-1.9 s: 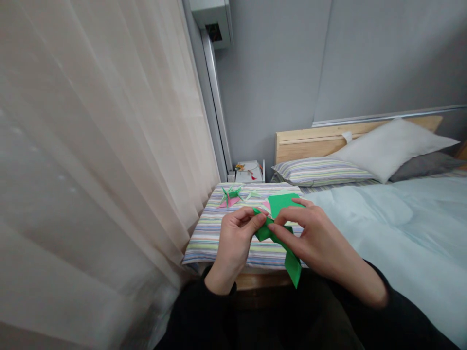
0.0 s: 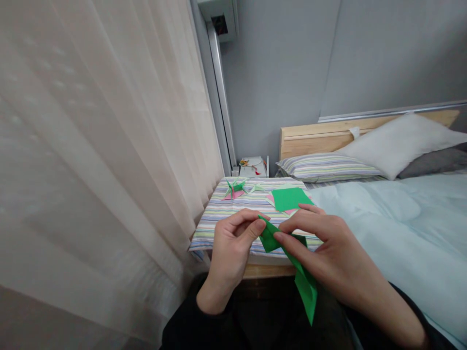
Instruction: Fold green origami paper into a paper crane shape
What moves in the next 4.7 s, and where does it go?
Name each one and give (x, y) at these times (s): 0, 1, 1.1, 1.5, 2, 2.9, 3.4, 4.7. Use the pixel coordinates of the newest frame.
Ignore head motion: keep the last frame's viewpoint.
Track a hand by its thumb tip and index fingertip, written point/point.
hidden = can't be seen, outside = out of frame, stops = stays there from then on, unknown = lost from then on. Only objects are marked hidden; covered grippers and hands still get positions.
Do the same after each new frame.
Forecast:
creased green origami paper: (292, 259) (280, 253) (280, 254) (282, 252) (284, 249) (288, 250) stops
left hand: (268, 221)/(267, 222) (260, 214)/(257, 216) (260, 212)/(257, 216) (265, 218)/(261, 219) (265, 217)/(262, 218) (258, 211)/(259, 212) (265, 217)/(264, 219) (267, 216)/(264, 218)
right hand: (276, 234)/(279, 246) (268, 232)/(271, 244) (269, 231)/(271, 242) (271, 229)/(274, 239) (269, 226)/(271, 234) (264, 222)/(267, 234) stops

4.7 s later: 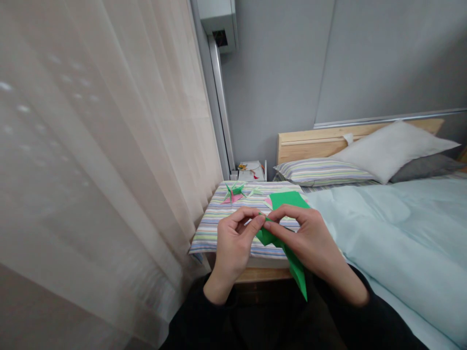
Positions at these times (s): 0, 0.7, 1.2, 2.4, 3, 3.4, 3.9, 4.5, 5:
creased green origami paper: (285, 248) (286, 253) (284, 252) (280, 250) (275, 248) (276, 236) (281, 242) stops
left hand: (266, 216)/(263, 218) (267, 219)/(263, 223) (265, 218)/(262, 221) (258, 213)/(257, 218) (262, 219)/(262, 216) (263, 224)/(264, 225) (269, 231)/(268, 226) (271, 234)/(264, 228) (270, 233)/(261, 229)
right hand: (264, 222)/(265, 229) (269, 221)/(267, 229) (269, 218)/(266, 229) (265, 226)/(267, 234) (267, 222)/(271, 226) (274, 230)/(275, 234) (270, 232)/(273, 241) (271, 234)/(277, 242) (272, 234)/(280, 244)

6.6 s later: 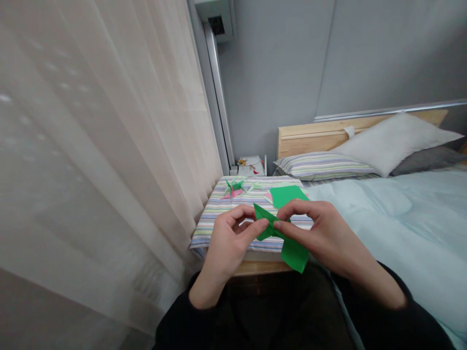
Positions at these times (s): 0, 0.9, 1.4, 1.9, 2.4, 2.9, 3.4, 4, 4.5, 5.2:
creased green origami paper: (281, 236) (278, 253) (280, 256) (278, 257) (278, 258) (278, 256) (278, 252) (281, 243) (281, 242) (274, 260)
left hand: (270, 221)/(265, 220) (251, 203)/(253, 210) (272, 223)/(265, 226) (269, 218)/(266, 222) (265, 212)/(265, 220) (271, 220)/(265, 225) (273, 226)/(270, 227) (274, 232)/(272, 226) (272, 229)/(265, 224) (277, 228)/(268, 223)
right hand: (274, 222)/(277, 229) (270, 237)/(275, 245) (267, 229)/(268, 239) (267, 229)/(270, 240) (267, 230)/(269, 239) (267, 229)/(270, 239) (268, 230)/(270, 235) (275, 230)/(276, 239) (275, 230)/(279, 234) (269, 239)/(269, 249)

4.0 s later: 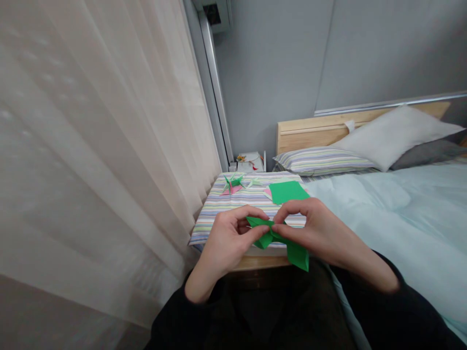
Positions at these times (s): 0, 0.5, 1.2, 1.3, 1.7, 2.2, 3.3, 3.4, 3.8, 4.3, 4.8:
creased green origami paper: (280, 239) (280, 238) (273, 256) (271, 255) (269, 253) (262, 220) (276, 254) (275, 254) (274, 251) (273, 246) (290, 266)
left hand: (273, 228)/(270, 222) (271, 225)/(263, 220) (275, 224)/(266, 218) (276, 223)/(268, 218) (265, 212)/(263, 225) (249, 205)/(246, 205) (261, 231)/(260, 224) (261, 230)/(260, 220) (262, 228)/(261, 223) (260, 223)/(256, 224) (260, 229)/(264, 226)
right hand: (274, 226)/(275, 234) (274, 226)/(278, 229) (268, 235)/(268, 245) (266, 237)/(265, 246) (264, 239)/(262, 245) (264, 239)/(268, 200) (286, 208)/(290, 200) (289, 206)/(292, 200) (286, 209)/(287, 205) (282, 211)/(282, 198) (283, 212)/(282, 215)

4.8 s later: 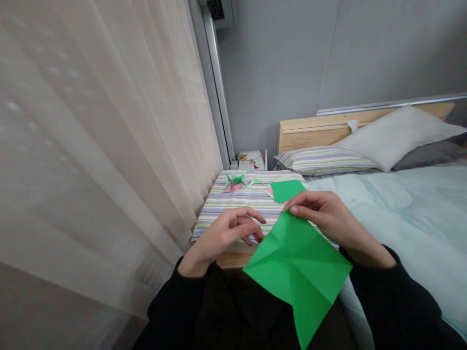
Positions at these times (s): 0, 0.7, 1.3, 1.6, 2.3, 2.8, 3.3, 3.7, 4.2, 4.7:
creased green origami paper: (293, 262) (264, 189) (264, 185) (260, 183) (258, 180) (262, 178) (265, 182) (267, 181) (273, 228) (278, 248)
left hand: (264, 226)/(268, 223) (248, 199)/(225, 179) (257, 206)/(256, 198) (258, 205)/(253, 201) (258, 204)/(250, 198) (262, 205)/(257, 198) (260, 205)/(258, 199) (266, 207)/(263, 200) (267, 220)/(257, 180) (241, 197)/(267, 214)
right hand: (287, 209)/(285, 213) (271, 222)/(278, 203) (270, 216)/(275, 198) (262, 222)/(270, 203) (271, 209)/(269, 206) (276, 207)/(266, 202) (275, 208)/(266, 208) (276, 206)/(268, 206) (281, 209)/(282, 183) (287, 200)/(287, 214)

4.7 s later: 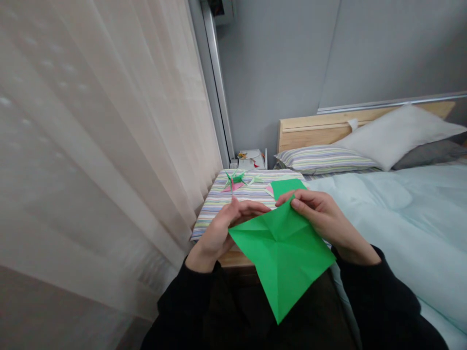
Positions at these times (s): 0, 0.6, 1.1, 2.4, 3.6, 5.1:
creased green origami paper: (281, 248) (293, 253) (278, 232) (283, 226) (265, 216) (259, 202)
left hand: (243, 196)/(269, 213) (292, 223)/(292, 225) (274, 214)/(280, 204) (276, 218)/(273, 232) (258, 198)/(266, 206) (260, 216)/(229, 197)
right hand: (290, 199)/(289, 213) (272, 203)/(266, 211) (279, 210)/(281, 195) (281, 206)/(284, 195) (272, 228)/(266, 233) (283, 215)/(285, 220)

